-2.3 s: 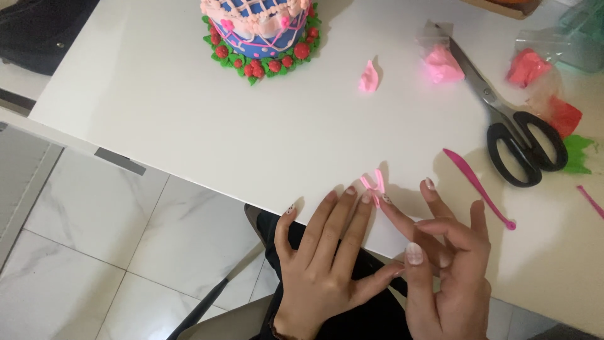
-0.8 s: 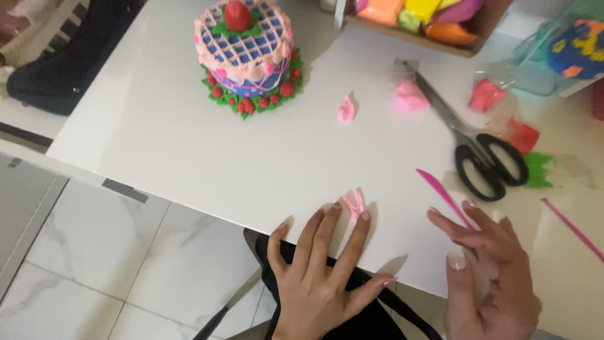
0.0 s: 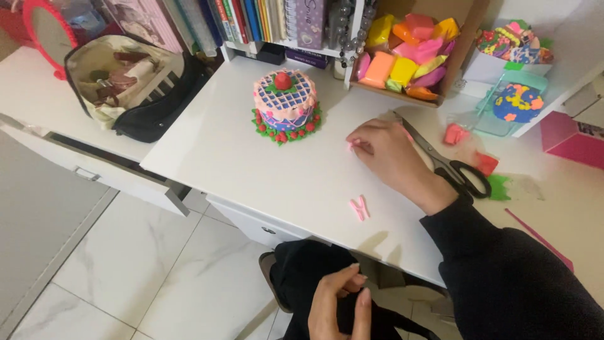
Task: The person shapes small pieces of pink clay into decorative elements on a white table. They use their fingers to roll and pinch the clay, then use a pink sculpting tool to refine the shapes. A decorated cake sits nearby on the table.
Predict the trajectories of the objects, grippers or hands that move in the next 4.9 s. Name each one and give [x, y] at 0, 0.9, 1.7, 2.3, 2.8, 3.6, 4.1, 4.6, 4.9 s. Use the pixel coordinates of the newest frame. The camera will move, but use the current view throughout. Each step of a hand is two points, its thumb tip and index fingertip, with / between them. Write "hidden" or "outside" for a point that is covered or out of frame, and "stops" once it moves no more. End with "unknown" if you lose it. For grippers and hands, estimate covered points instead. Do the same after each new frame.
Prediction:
small pink clay lump: [352, 144] [387, 312] [370, 301] [324, 169] [340, 180] [348, 188] [353, 185] [346, 179] [338, 165]
left hand: [361, 287]/[361, 268] [392, 309]/[396, 300] [377, 301]/[378, 291] [326, 172]/[327, 164] [348, 184]/[345, 174] [353, 193]/[353, 182] [358, 192]/[355, 180] [349, 183]/[350, 175] [343, 168]/[329, 141]
right hand: [353, 146]/[348, 144] [394, 315]/[390, 288] [431, 238]/[426, 234] [390, 201]/[391, 199] [397, 195]/[391, 191] [357, 189]/[355, 185] [368, 181]/[366, 182] [399, 165]/[397, 163] [394, 176]/[399, 158]

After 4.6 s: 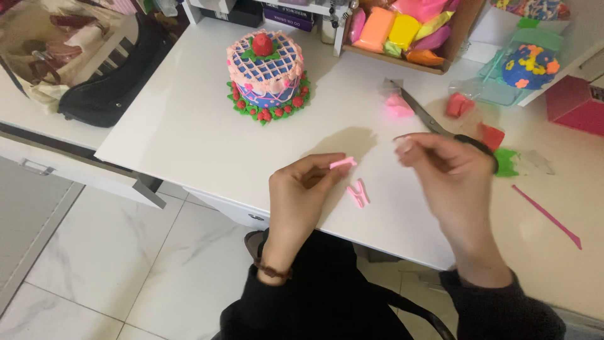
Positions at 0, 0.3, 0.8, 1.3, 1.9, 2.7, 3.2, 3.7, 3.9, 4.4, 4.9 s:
small pink clay lump: [343, 163] [333, 147] stops
thin pink clay strip: hidden hidden hidden [381, 190] [386, 185] [392, 177] [396, 174] [389, 172] hidden hidden hidden
left hand: [346, 168]/[347, 158] [338, 150]/[320, 119] [324, 152]/[317, 135] [322, 149]/[298, 121] [322, 151]/[307, 127] [323, 150]/[310, 129] [324, 150]/[310, 129] [323, 146]/[306, 126] [306, 145]/[304, 126] stops
right hand: [404, 145]/[401, 142] [399, 158]/[405, 137] [389, 194]/[388, 188] [372, 235]/[397, 166] [374, 268]/[381, 205] [388, 192]/[408, 158] [390, 217]/[402, 191] [383, 225]/[396, 174] [382, 227]/[400, 214] [383, 224]/[389, 177] [384, 220]/[400, 206]

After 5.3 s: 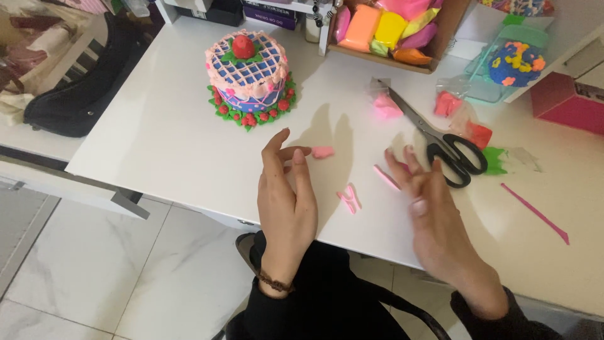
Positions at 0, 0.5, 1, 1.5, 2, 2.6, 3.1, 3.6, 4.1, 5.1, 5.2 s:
thin pink clay strip: [386, 178] [378, 182] [376, 177] [384, 175] [373, 178] [369, 175] [377, 175] [377, 175] [377, 175] [404, 176] [403, 177]
left hand: [296, 154]/[293, 135] [298, 155]/[293, 135] [298, 154]/[293, 135] [299, 155]/[293, 137] [298, 155]/[290, 133] [298, 153]/[291, 133] [301, 156]/[297, 138] [303, 158]/[303, 145] [308, 170]/[310, 155] [358, 199]/[366, 176] [354, 198]/[359, 175]
right hand: [416, 206]/[387, 157] [387, 230]/[401, 221] [378, 228]/[377, 170] [428, 196]/[408, 143] [389, 235]/[386, 181] [386, 221]/[385, 202] [394, 195]/[397, 163] [385, 193]/[369, 175] [431, 174]/[424, 157] [399, 178]/[403, 171] [407, 180]/[413, 161]

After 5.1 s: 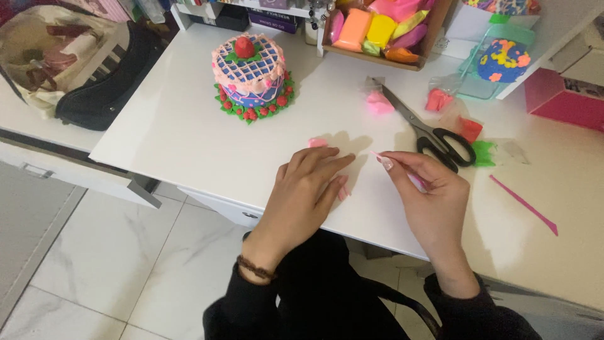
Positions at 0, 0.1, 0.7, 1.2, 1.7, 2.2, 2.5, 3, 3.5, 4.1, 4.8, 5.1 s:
pink clay bow shape: [343, 191] [343, 191] [338, 187] [343, 187] [347, 187] [349, 186] [348, 184] [349, 183] [356, 186] [359, 192] [366, 190] [368, 188]
thin pink clay strip: [381, 159] [381, 159] [385, 166] [396, 173] [397, 176] [384, 161] [380, 154] stops
left hand: [342, 181]/[351, 162] [338, 181]/[344, 161] [341, 195]/[322, 165] [346, 195]/[347, 179] [355, 190]/[346, 169] [338, 180]/[350, 176] [351, 189]/[349, 169] [350, 191]/[338, 164] [355, 190]/[354, 172] [361, 197]/[346, 164] [364, 199]/[351, 181] [363, 196]/[364, 183]
right hand: [381, 163]/[384, 156] [388, 165]/[394, 148] [388, 179]/[395, 163] [408, 181]/[408, 171] [403, 187]/[400, 171] [393, 172]/[388, 164] [370, 193]/[367, 179] [365, 194]/[362, 187] [368, 196]/[367, 187] [370, 199]/[366, 179] [373, 192]/[371, 182] [376, 189]/[367, 172]

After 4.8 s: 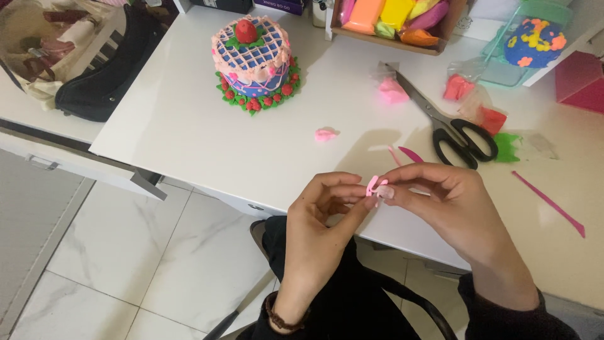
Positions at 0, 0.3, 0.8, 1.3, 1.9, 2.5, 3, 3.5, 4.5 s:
pink clay bow shape: [375, 187] [376, 186] [378, 185] [376, 192] [378, 201] [383, 202] [375, 194] [373, 200] [371, 205]
left hand: [373, 201]/[358, 182] [371, 199]/[373, 185] [367, 195]/[372, 184] [377, 206]/[377, 189] [375, 204]/[378, 195] [369, 200]/[371, 186] [366, 201]/[367, 178] [361, 188]/[371, 184] [364, 192]/[368, 190]

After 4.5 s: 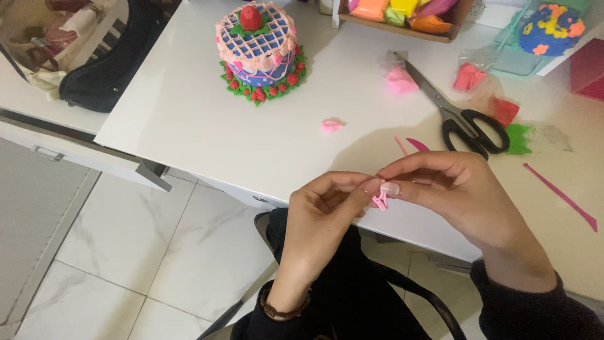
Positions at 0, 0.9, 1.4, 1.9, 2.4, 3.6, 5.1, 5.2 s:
pink clay bow shape: [380, 197] [355, 177] stops
left hand: [374, 183]/[377, 182] [353, 214]/[338, 194] [375, 217]/[355, 173] [376, 216]/[358, 172] [376, 216]/[358, 173] [378, 221]/[350, 179] [392, 262]/[383, 244] [391, 263]/[383, 244]
right hand: [388, 188]/[383, 176] [370, 166]/[359, 160] [372, 181]/[369, 177] [374, 179]/[369, 174] [374, 168]/[369, 164] [413, 166]/[407, 149] [396, 132]/[390, 131] [391, 137]/[394, 134]

